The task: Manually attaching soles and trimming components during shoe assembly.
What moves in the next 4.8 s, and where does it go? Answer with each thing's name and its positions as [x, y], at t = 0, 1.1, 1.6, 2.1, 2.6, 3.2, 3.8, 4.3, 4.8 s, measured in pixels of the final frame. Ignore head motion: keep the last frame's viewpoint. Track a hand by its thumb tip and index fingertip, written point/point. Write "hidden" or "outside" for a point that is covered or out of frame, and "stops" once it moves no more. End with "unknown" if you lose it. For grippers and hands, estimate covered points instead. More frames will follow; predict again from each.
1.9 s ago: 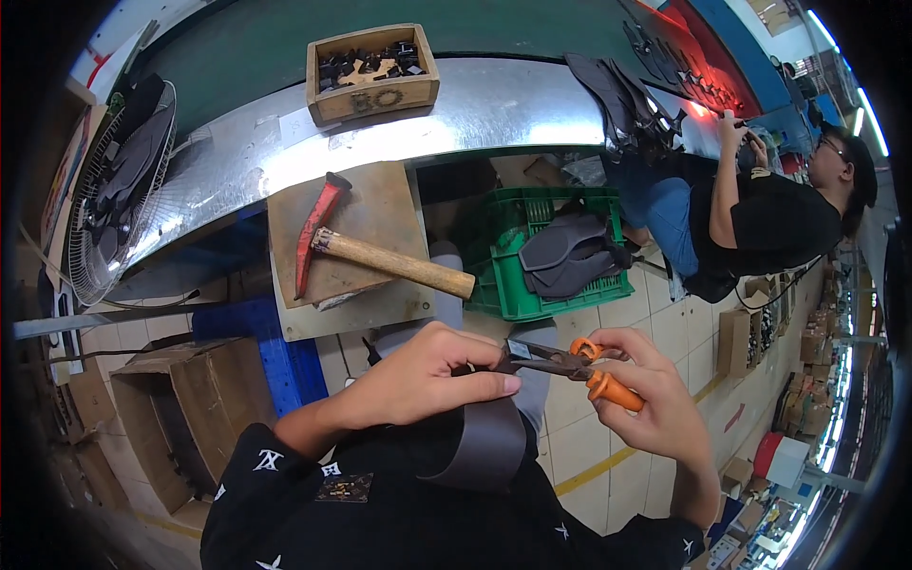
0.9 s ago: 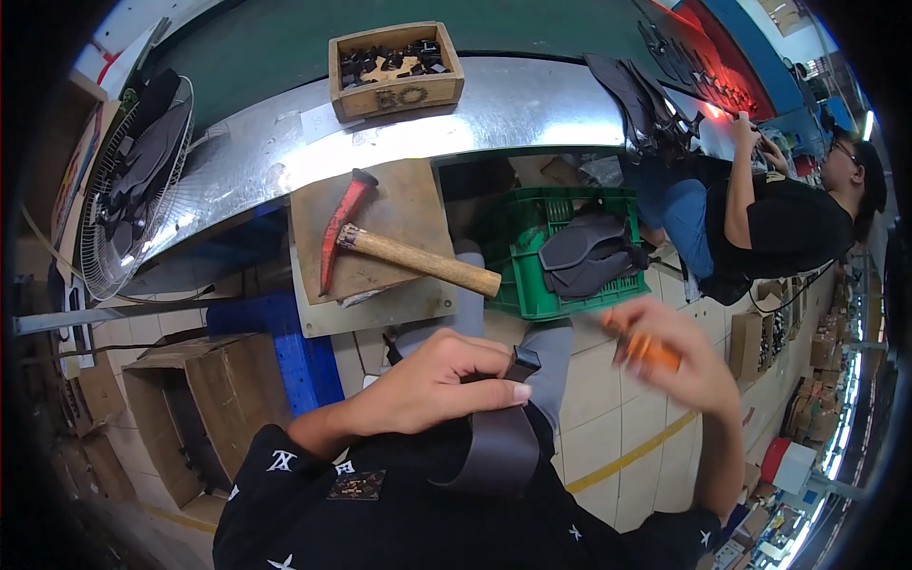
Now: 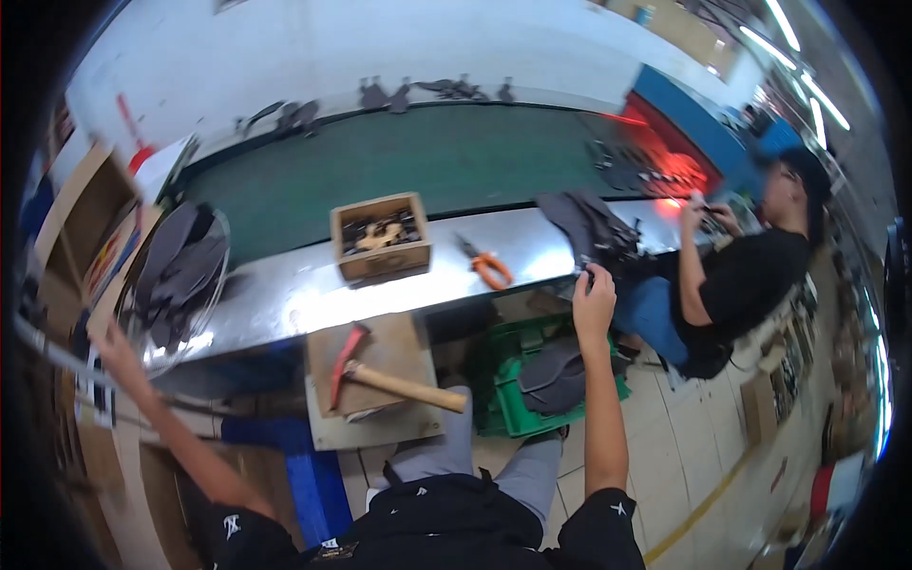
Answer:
red-headed hammer with wooden handle: [385, 382] [385, 382] [411, 388] [570, 439] [585, 465] [587, 353] [519, 378] [496, 368] [436, 301]
dark grey heeled shoe sole: hidden [402, 241] [319, 421] [371, 396] [365, 383] [352, 353] [352, 353] [352, 353] [389, 394]
small black heel tip: hidden hidden hidden hidden hidden [503, 336] [438, 381] [428, 383] [401, 317]
left hand: [110, 313]/[97, 313] [437, 294]/[401, 230] [273, 394]/[224, 338] [370, 302]/[346, 271] [394, 221]/[394, 219] [493, 348]/[500, 349] [416, 398]/[424, 369] [416, 389]/[394, 346] [388, 330]/[385, 318]
right hand: [584, 275]/[591, 267] [448, 228]/[440, 227] [430, 413]/[446, 378] [555, 455]/[563, 464] [578, 463]/[562, 480] [540, 362]/[538, 343] [448, 399]/[450, 370] [443, 398]/[445, 378] [410, 328]/[410, 317]

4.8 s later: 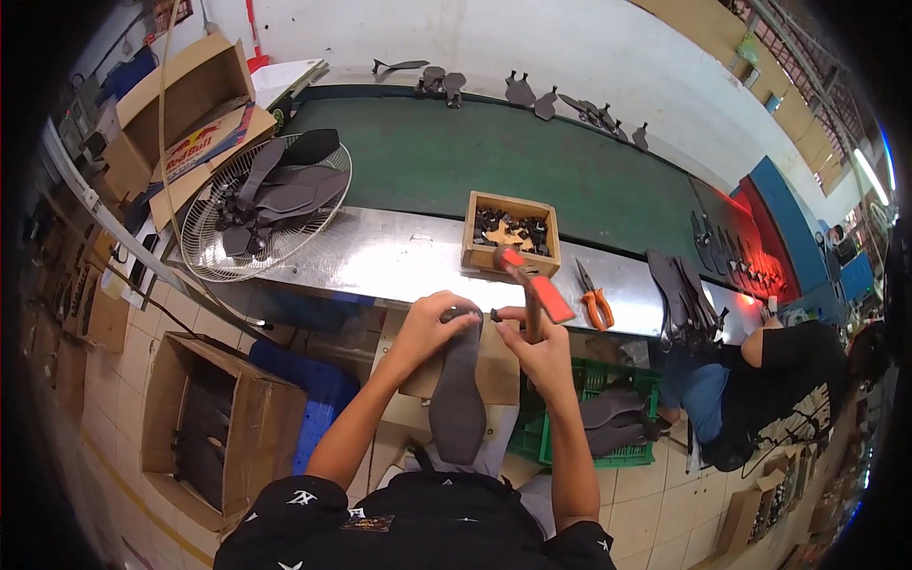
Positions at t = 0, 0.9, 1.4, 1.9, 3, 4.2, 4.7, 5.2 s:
red-headed hammer with wooden handle: [533, 311] [500, 331] [507, 361] [519, 366] [485, 365] [485, 365] [491, 362] [613, 483]
dark grey heeled shoe sole: [457, 385] [467, 399] [466, 402] [470, 400] [470, 499] [670, 286] hidden hidden
dark grey heeled shoe sole: hidden hidden hidden hidden hidden hidden [438, 405] [474, 354]
small black heel tip: [496, 315] [471, 329] hidden hidden hidden hidden hidden hidden
left hand: [475, 322]/[473, 309] [467, 337]/[466, 318] [466, 343]/[470, 326] [473, 352]/[447, 276] [497, 476]/[485, 479] [413, 258]/[393, 211] [456, 359]/[384, 285] [503, 273]/[489, 243]
right hand: [503, 329]/[504, 318] [489, 339]/[487, 326] [504, 385]/[509, 357] [506, 389]/[522, 364] [513, 468]/[489, 431] [695, 270]/[696, 273] [500, 369]/[546, 333] [591, 468]/[588, 473]

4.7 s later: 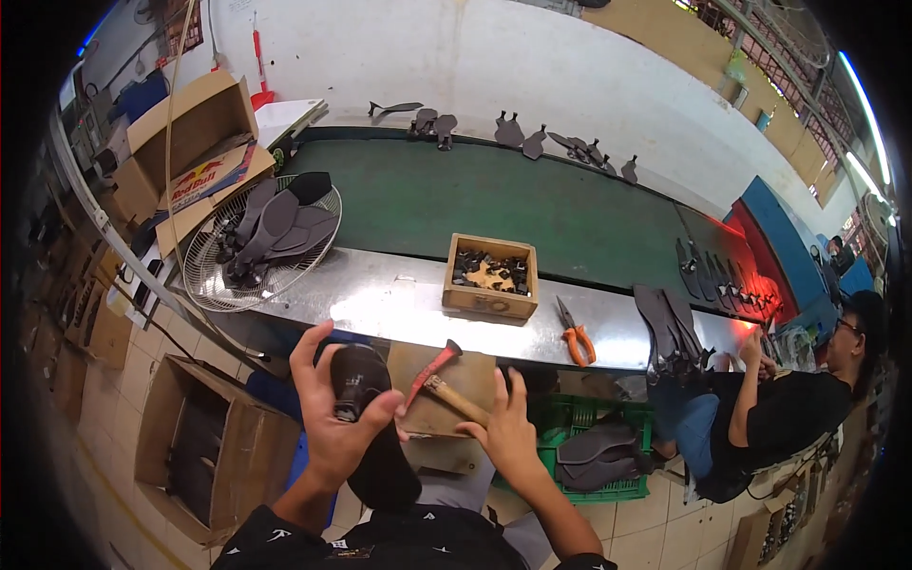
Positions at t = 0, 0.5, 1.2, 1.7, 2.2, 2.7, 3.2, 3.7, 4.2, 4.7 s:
red-headed hammer with wooden handle: [456, 400] [593, 519] [612, 449] [567, 450] [539, 441] [534, 409] [492, 348] [455, 359] [511, 367] [483, 393]
dark grey heeled shoe sole: [375, 435] [414, 391] [414, 391] [414, 391] [414, 391] [414, 391] [422, 428] [420, 435] stops
small black heel tip: hidden hidden [522, 348] [502, 446] [473, 431] [467, 416] [460, 361] [454, 364] [448, 367] hidden
left hand: [400, 394]/[337, 325] [471, 313]/[458, 285] [512, 347]/[515, 345] [479, 452]/[494, 431] [451, 430]/[468, 427] [443, 400]/[425, 361] [447, 377]/[445, 362] stops
right hand: [466, 407]/[508, 372] [569, 504]/[566, 510] [577, 439]/[571, 426] [501, 452]/[508, 429] [467, 449]/[481, 422] [479, 417]/[485, 413] [461, 360]/[468, 358] [462, 368]/[458, 357] [491, 391]/[489, 378] [473, 421]/[482, 400]

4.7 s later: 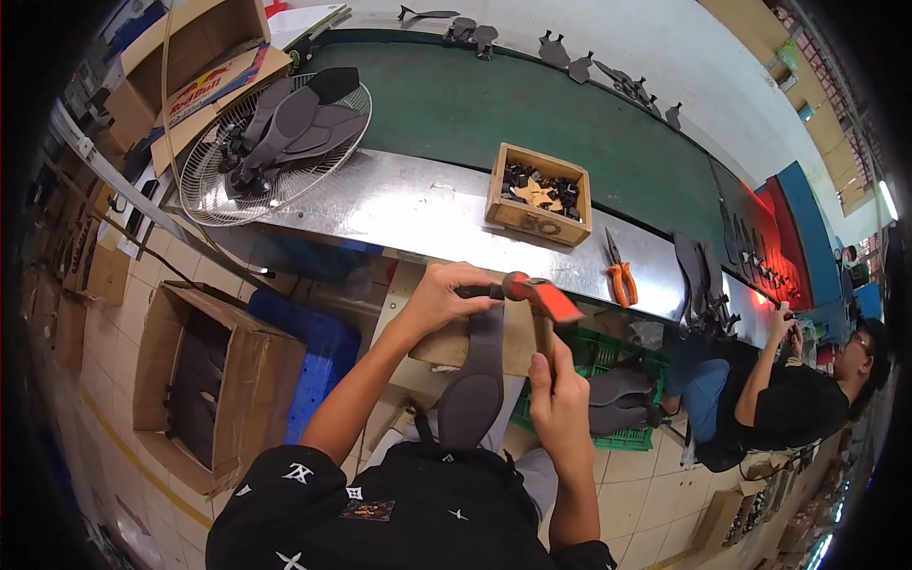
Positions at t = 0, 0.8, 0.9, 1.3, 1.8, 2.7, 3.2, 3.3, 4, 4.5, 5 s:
red-headed hammer with wooden handle: [543, 328] [531, 334] [542, 339] [500, 334] [499, 336] [499, 336] [517, 355] [453, 335] [623, 466] [637, 342] [565, 283]
dark grey heeled shoe sole: [479, 370] [484, 374] [477, 372] [488, 474] [447, 516] [602, 401] [622, 399] stops
dark grey heeled shoe sole: hidden hidden hidden hidden hidden [724, 284] [700, 269] [629, 304] [516, 355] [516, 355] [492, 357]
small black heel tip: hidden hidden hidden hidden hidden hidden hidden hidden hidden [587, 321] [523, 283]
left hand: [491, 307]/[497, 287] [490, 325]/[498, 284] [484, 314]/[488, 295] [513, 452]/[487, 453] [510, 530]/[496, 523] [723, 314]/[723, 288] [688, 139]/[683, 127] [645, 153]/[642, 140] [532, 174]/[526, 172] [563, 331]/[582, 323] [505, 294]/[504, 275]
right hand: [530, 360]/[538, 335] [518, 362]/[526, 352] [535, 362]/[539, 342] [517, 360]/[525, 321] [532, 537]/[531, 492] [614, 409]/[619, 411] [526, 381]/[571, 348] [485, 371]/[520, 330] [600, 452]/[595, 450] [594, 336]/[589, 322] [531, 298]/[531, 286]

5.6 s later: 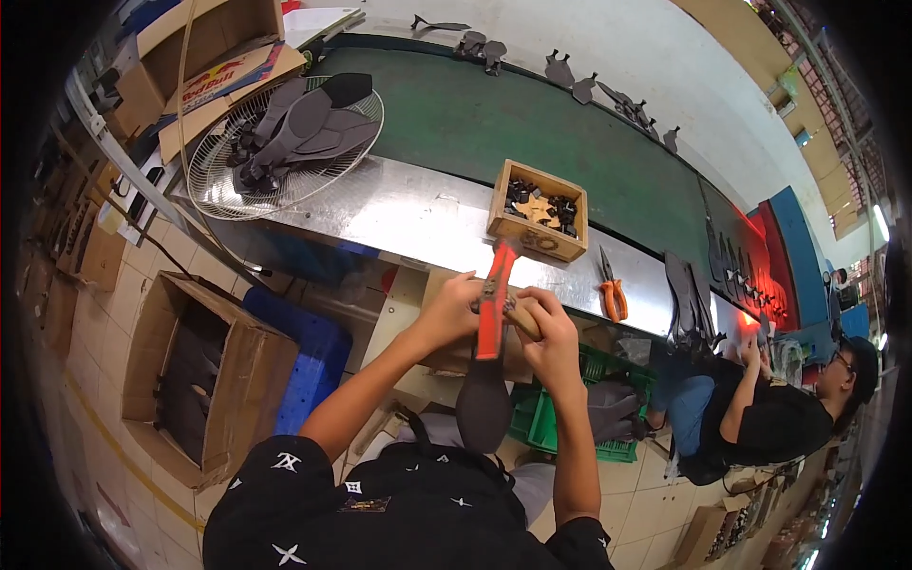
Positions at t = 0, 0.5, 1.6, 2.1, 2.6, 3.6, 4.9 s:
red-headed hammer with wooden handle: [513, 313] [549, 345] [497, 346] [502, 357] [502, 357] hidden [596, 444]
dark grey heeled shoe sole: [484, 382] [486, 378] [483, 476] [479, 516] [694, 291] hidden hidden
dark grey heeled shoe sole: hidden hidden hidden hidden hidden [477, 365] [496, 332]
left hand: [496, 318]/[497, 299] [499, 319]/[506, 305] [511, 438]/[477, 441] [520, 491]/[519, 498] [205, 126]/[194, 120] [536, 326]/[532, 244] [546, 207]/[544, 204]
right hand: [519, 321]/[521, 307] [533, 370]/[547, 347] [512, 368]/[520, 334] [537, 480]/[524, 448] [713, 339]/[707, 349] [531, 373]/[557, 322] [592, 432]/[588, 423]

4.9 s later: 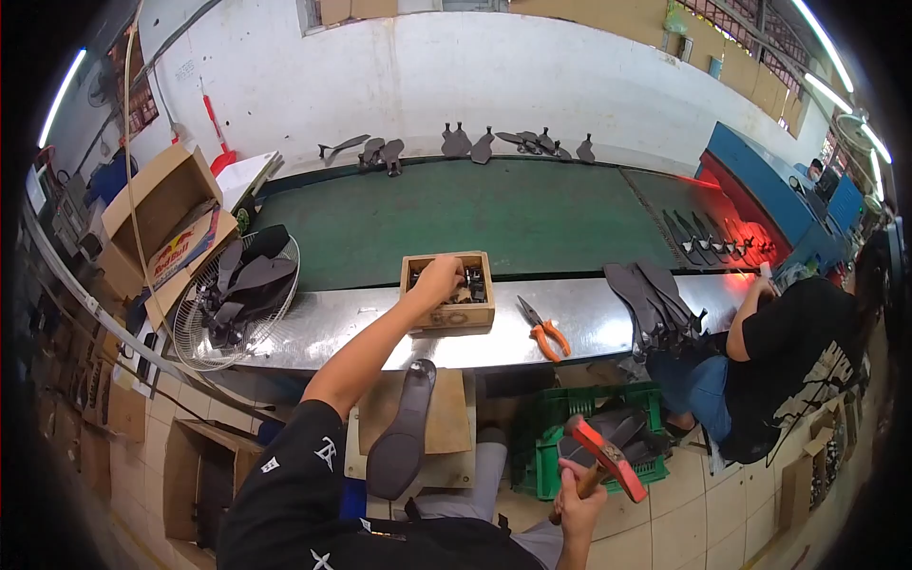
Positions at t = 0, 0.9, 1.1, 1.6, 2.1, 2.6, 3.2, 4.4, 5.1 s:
red-headed hammer with wooden handle: [589, 480] [516, 435] [513, 434] [472, 365] [458, 387] [462, 402] [450, 424] [433, 428] [433, 428]
dark grey heeled shoe sole: [405, 427] [405, 427] [405, 427] [425, 450] [438, 461] [437, 460] [437, 464] [420, 533] [653, 307]
small black heel tip: hidden [432, 437] [435, 435] [436, 384] [428, 397] hidden hidden hidden hidden
left hand: [462, 279]/[460, 277] [422, 447]/[408, 446] [422, 448]/[412, 441] [435, 393]/[430, 381] [434, 410]/[426, 393] [431, 410]/[427, 395] [433, 425]/[396, 359] [427, 501]/[457, 496] [259, 300]/[234, 267]
right hand: [566, 472]/[561, 465] [444, 448]/[446, 423] [442, 442]/[445, 424] [440, 386]/[442, 380] [436, 402]/[433, 390] [456, 436]/[458, 413] [460, 443]/[456, 414] [433, 485]/[427, 480] [683, 295]/[686, 307]

